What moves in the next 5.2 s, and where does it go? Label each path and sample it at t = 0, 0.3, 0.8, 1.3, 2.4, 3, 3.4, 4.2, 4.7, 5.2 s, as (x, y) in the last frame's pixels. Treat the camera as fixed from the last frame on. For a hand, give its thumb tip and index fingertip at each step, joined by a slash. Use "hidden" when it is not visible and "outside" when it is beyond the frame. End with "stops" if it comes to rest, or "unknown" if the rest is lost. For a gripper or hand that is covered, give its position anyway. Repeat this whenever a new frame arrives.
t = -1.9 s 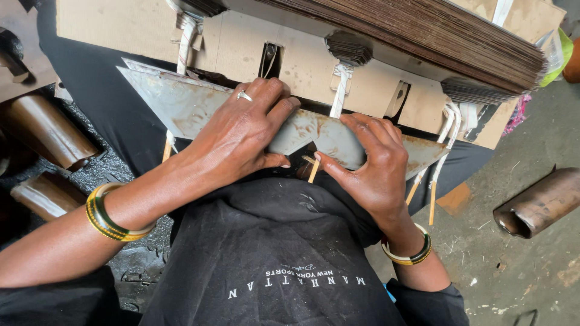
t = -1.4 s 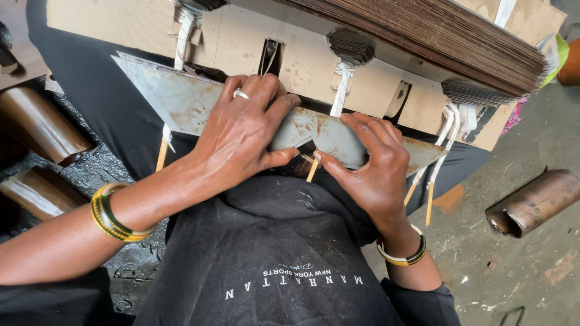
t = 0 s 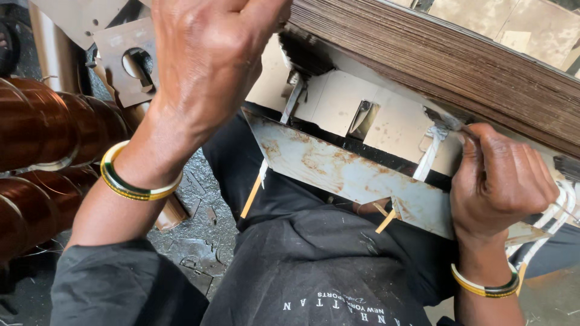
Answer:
grey notched steel sheet: (399, 92) (426, 100) (455, 113) (489, 133) (439, 112) (444, 114) hidden hidden hidden hidden
grey notched steel sheet with light rust: (381, 181) (381, 181) (381, 181) (381, 181) (381, 181) (381, 181) (387, 189) (384, 201) (478, 176) (498, 177)
left hand: (247, 28)/(262, 18) (251, 28)/(252, 25) (329, 85)/(328, 59) (456, 122)/(462, 118) (314, 69)/(327, 72) (329, 62)/(333, 71) (358, 218)/(388, 164) (354, 193)/(381, 186) (460, 169)/(508, 166) (435, 165)/(467, 159)
right hand: (472, 148)/(473, 139) (497, 147)/(503, 145) (526, 139)/(535, 152) (524, 137)/(522, 148) (561, 167)/(559, 182) (567, 168)/(564, 172) (394, 225)/(430, 196) (458, 234)/(496, 218) outside outside

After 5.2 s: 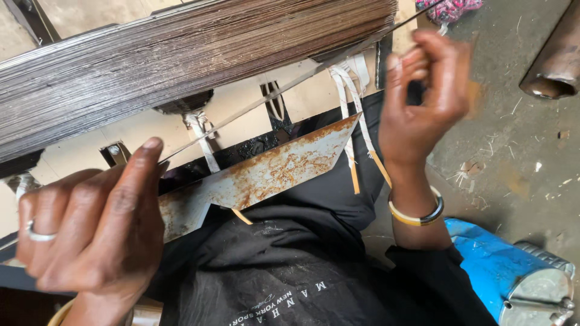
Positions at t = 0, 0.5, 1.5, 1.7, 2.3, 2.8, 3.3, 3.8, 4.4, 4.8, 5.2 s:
grey notched steel sheet with light rust: (249, 109) (218, 108) (224, 114) (220, 117) (206, 97) (207, 96) (187, 95) (157, 91) (158, 92) (155, 94) hidden
left hand: (140, 166)/(145, 145) (92, 218)/(88, 188) (151, 156)/(159, 135) (157, 149)/(179, 122) (162, 115)/(178, 99) (165, 114)/(174, 98) (147, 126)/(137, 126) (89, 131)/(74, 114) (26, 166)/(3, 160) (29, 167)/outside (216, 216)/(166, 177)
right hand: (390, 61)/(415, 24) (328, 81)/(341, 52) (396, 63)/(439, 23) (401, 30)/(394, 15) (427, 25)/(405, 17) (434, 20)/(423, 17) (414, 28)/(407, 24) (392, 27)/(380, 22) (357, 39)/(350, 48) (355, 48)/(343, 45) (237, 204)/(228, 157)

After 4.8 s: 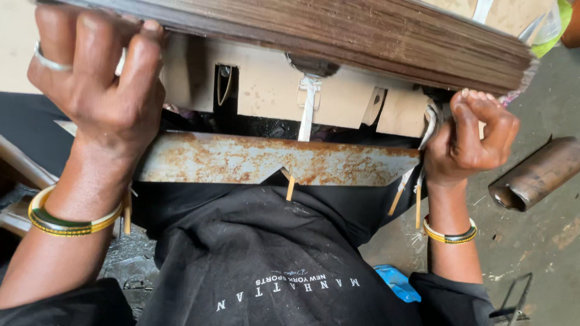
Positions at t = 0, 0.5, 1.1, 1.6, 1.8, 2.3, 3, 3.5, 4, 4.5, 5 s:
heavily rusted notched steel sheet: (281, 155) (282, 147) (299, 143) (255, 128) (249, 89) (271, 52) (292, 61) (293, 53) (288, 60) hidden hidden
grey notched steel sheet with rusty edge: hidden hidden hidden (286, 145) (286, 145) (286, 145) (286, 145) (286, 145) (286, 145) (293, 147) (349, 120)
left hand: (152, 51)/(147, 22) (271, 184)/(254, 127) (270, 169)/(271, 127) (147, 97)/(134, 83) (10, 33)/outside outside (57, 33)/(43, 25) (88, 38)/(81, 31) (112, 41)/(107, 28) (267, 163)/(263, 124) (288, 117)/(300, 110)
right hand: (459, 104)/(456, 97) (294, 181)/(321, 138) (299, 162)/(329, 130) (331, 157)/(344, 156) (345, 125)/(343, 124) (356, 92)/(360, 88) (389, 74)/(387, 89) (393, 81)/(392, 85) (400, 79)/(396, 90) (386, 151)/(402, 129) (508, 126)/(509, 121)

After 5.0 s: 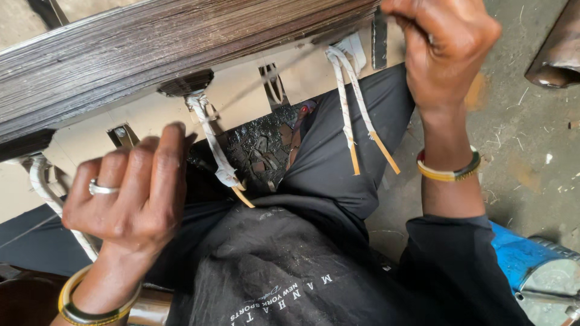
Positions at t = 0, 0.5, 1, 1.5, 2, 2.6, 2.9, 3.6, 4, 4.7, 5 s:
grey notched steel sheet with rusty edge: (227, 107) (214, 73) (176, 73) (172, 68) (164, 69) (139, 67) hidden hidden hidden hidden hidden
bundle of notched steel sheets: hidden hidden hidden hidden hidden hidden (41, 143) (41, 143) (41, 143) (27, 132) (30, 133)
left hand: (157, 138)/(166, 125) (174, 97)/(170, 82) (130, 101)/(121, 94) (116, 102)/(112, 88) (32, 147)/(26, 137) outside outside outside (26, 184)/outside outside (4, 178)/outside
right hand: (408, 15)/(399, 10) outside/(416, 0) (398, 5)/outside (397, 9)/outside (366, 7)/(363, 21) (373, 16)/(352, 17) (275, 57)/(270, 45) (181, 145)/(153, 120) (201, 151)/(173, 123) (212, 145)/(197, 124) (215, 142)/(206, 124)

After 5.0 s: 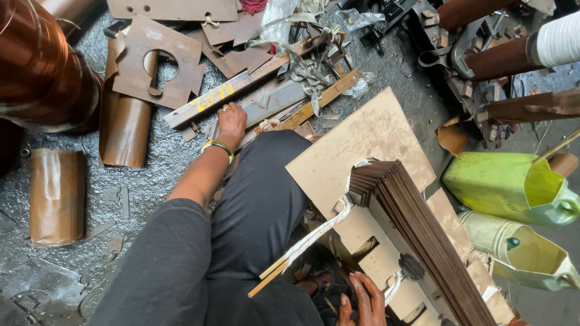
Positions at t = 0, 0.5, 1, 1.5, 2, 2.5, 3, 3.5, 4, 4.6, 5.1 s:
bundle of notched steel sheets: (265, 105) (252, 111) (393, 154) (375, 325) (344, 311) (353, 317) (356, 320) (357, 318) (359, 318) (366, 324) (367, 323)
left hand: (242, 110)/(237, 97) (240, 138)/(219, 100) (304, 302)/(289, 246) (379, 316)/outside (313, 302)/(350, 278) outside/(374, 307) outside/(375, 308) outside/(373, 301) outside/(378, 307) outside/(384, 311) outside/(381, 308)
right hand: (345, 288)/(352, 274) (346, 286)/(354, 275) (412, 289)/(362, 217) outside outside outside outside outside outside outside outside

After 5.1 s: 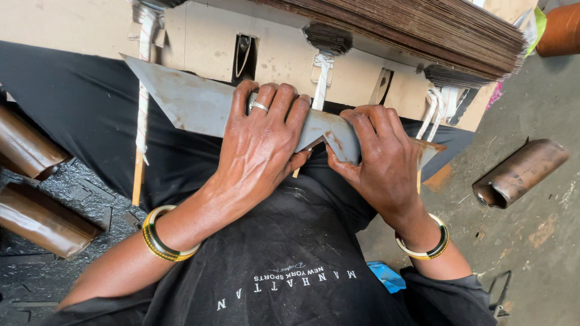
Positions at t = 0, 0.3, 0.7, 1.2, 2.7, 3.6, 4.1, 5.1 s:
bundle of notched steel sheets: (317, 124) (318, 125) (322, 126) (316, 133) (300, 131) stops
thin grey notched steel sheet: hidden hidden hidden hidden (246, 27) (259, 15) (263, 2) (321, 34)
left hand: (304, 157)/(303, 96) (303, 158)/(300, 101) (302, 154)/(308, 99) (305, 163)/(309, 104) outside outside outside outside
right hand: (330, 147)/(346, 116) (329, 149)/(343, 116) (332, 154)/(345, 116) (330, 161)/(349, 118) (353, 85)/(353, 84) (379, 95)/(372, 78) (382, 87)/(377, 69) (392, 49)/(392, 60)

